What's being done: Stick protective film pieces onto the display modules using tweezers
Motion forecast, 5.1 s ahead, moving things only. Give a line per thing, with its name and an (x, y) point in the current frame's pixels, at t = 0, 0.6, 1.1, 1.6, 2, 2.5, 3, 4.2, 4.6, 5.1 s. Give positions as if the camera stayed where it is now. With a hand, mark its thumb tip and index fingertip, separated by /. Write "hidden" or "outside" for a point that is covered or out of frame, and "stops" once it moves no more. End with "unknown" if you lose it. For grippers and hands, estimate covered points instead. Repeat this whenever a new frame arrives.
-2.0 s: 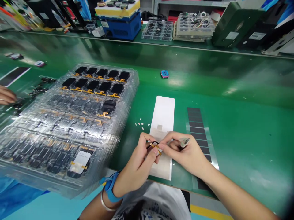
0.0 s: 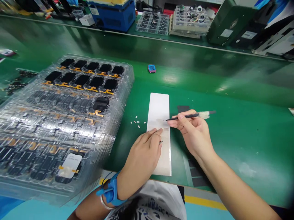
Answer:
black tweezers with taped grip: (189, 116) (209, 156) (207, 155) (207, 156) (208, 156) (208, 153) (205, 133) (196, 129) (246, 142) (246, 169)
display module with orange flex cable: (160, 142) (161, 145) (160, 145) (161, 145) (161, 146) (158, 146) (162, 143) (164, 146) (178, 165) (198, 163)
translucent beige film square: (160, 122) (163, 146) (163, 146) (163, 146) (163, 147) (159, 146) hidden hidden hidden hidden
left hand: (160, 143)/(163, 140) (158, 139)/(160, 139) (159, 139)/(160, 141) (159, 138)/(160, 141) (160, 139)/(160, 142) (165, 142)/(157, 142) (164, 145)/(167, 141) (165, 148)/(170, 144) (179, 164)/(188, 159) (197, 173)/(202, 169)
right hand: (177, 114)/(180, 116) (188, 148)/(196, 150) (186, 147)/(194, 149) (187, 147)/(194, 150) (187, 147)/(195, 150) (192, 146)/(198, 149) (182, 133)/(184, 133) (177, 128)/(180, 129) (216, 138)/(221, 139) (219, 162)/(221, 162)

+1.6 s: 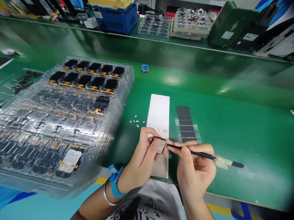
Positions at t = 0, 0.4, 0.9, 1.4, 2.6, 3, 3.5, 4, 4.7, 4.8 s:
black tweezers with taped grip: (203, 155) (203, 155) (203, 153) (202, 133) (194, 129) (243, 143) (244, 170) (242, 171) (268, 178) (287, 191)
display module with orange flex cable: (158, 144) (158, 145) (155, 145) (160, 143) (162, 145) (175, 164) (196, 163) (193, 162) (190, 165) (190, 163)
left hand: (156, 137)/(158, 140) (157, 138)/(157, 141) (162, 141)/(154, 141) (162, 144)/(165, 141) (163, 147)/(168, 144) (176, 163)/(185, 158) (193, 173)/(199, 169) (194, 175)/(196, 175) (197, 165)/(200, 165) (197, 165)/(201, 165)
right hand: (183, 147)/(190, 150) (184, 147)/(191, 149) (188, 145)/(194, 148) (180, 133)/(182, 133) (175, 128)/(178, 129) (213, 138)/(219, 139) (216, 163)/(218, 163) (216, 164)/(217, 164) (241, 168)/(251, 171) (248, 174)/(263, 181)

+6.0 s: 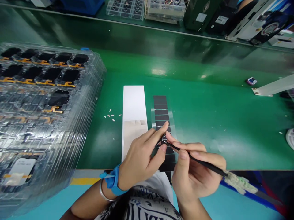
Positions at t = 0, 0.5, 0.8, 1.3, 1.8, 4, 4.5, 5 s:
black tweezers with taped grip: (213, 167) (212, 164) (212, 163) (210, 167) (209, 167) hidden hidden (172, 160)
display module with orange flex cable: (162, 141) (161, 140) (162, 139) (162, 138) (163, 138) outside stops
display module with orange flex cable: (58, 100) (58, 100) (58, 100) (58, 100) (58, 100) (58, 100) (41, 105) (136, 173)
left hand: (164, 144)/(170, 123) (164, 143)/(170, 122) (164, 142)/(169, 122) (162, 141)/(169, 122) (162, 142)/(170, 122) (41, 100)/(51, 86) (46, 105)/(35, 99) (122, 187)/(128, 198)
right hand: (181, 151)/(194, 155) (181, 150)/(194, 152) (182, 149)/(193, 151) (179, 150)/(193, 153) (178, 150)/(188, 153) unknown

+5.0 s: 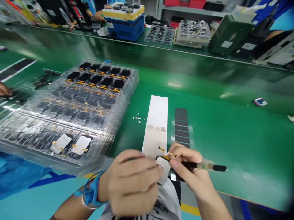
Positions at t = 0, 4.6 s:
black tweezers with taped grip: (198, 166) (171, 149)
display module with orange flex cable: (163, 169) (152, 140)
left hand: (151, 178)/(155, 189) (160, 144)/(156, 139)
right hand: (167, 160)/(169, 167) (166, 139)/(163, 140)

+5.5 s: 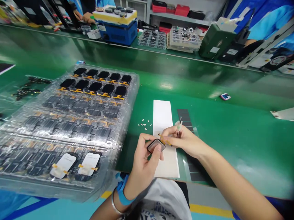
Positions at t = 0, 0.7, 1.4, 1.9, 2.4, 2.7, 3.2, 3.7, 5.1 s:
black tweezers with taped grip: (179, 130) (180, 141) (199, 122) (197, 126) (217, 131) (214, 149) (213, 149) (213, 149) (215, 154)
display module with orange flex cable: (156, 146) (158, 145) (162, 148) (173, 150) (168, 144) (172, 145) (171, 144) (170, 144) (24, 162)
translucent beige film square: hidden hidden (174, 133) (172, 134) (185, 136) (173, 146) (173, 146) (173, 145) hidden
left hand: (158, 143)/(154, 143) (157, 143)/(156, 144) (162, 147)/(164, 147) (172, 152)/(175, 152) (171, 145)/(173, 145) (169, 137)/(170, 140) (169, 139)/(170, 140) (171, 140)/(169, 141) (27, 159)/(19, 158)
right hand: (160, 140)/(164, 147) (161, 142)/(162, 146) (194, 122)/(182, 133) (183, 127)/(185, 129) (204, 131)/(209, 131) (196, 145)/(203, 146) (194, 144)/(202, 145) (194, 145)/(201, 145) (199, 148)/(211, 148)

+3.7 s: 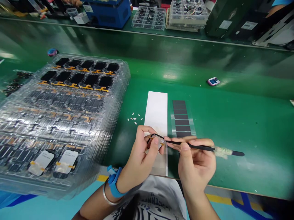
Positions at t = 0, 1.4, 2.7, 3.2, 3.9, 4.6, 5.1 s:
black tweezers with taped grip: (204, 148) (205, 154) (236, 160) (274, 181) (269, 196) (260, 187) (258, 187)
display module with orange flex cable: (156, 141) outside (192, 160) (191, 160) (189, 152) (190, 149) (189, 149)
left hand: (157, 137)/(156, 137) outside (190, 173)/(195, 170) (195, 160)/(204, 159) (190, 153)/(203, 138) (192, 154)/(198, 133) (190, 153)/(198, 132)
right hand: (183, 142)/(191, 143) (187, 147)/(202, 147) (210, 158)/(216, 158) (238, 167)/(257, 172) (222, 171)/(250, 184) (215, 162)/(237, 172) (215, 163)/(236, 173)

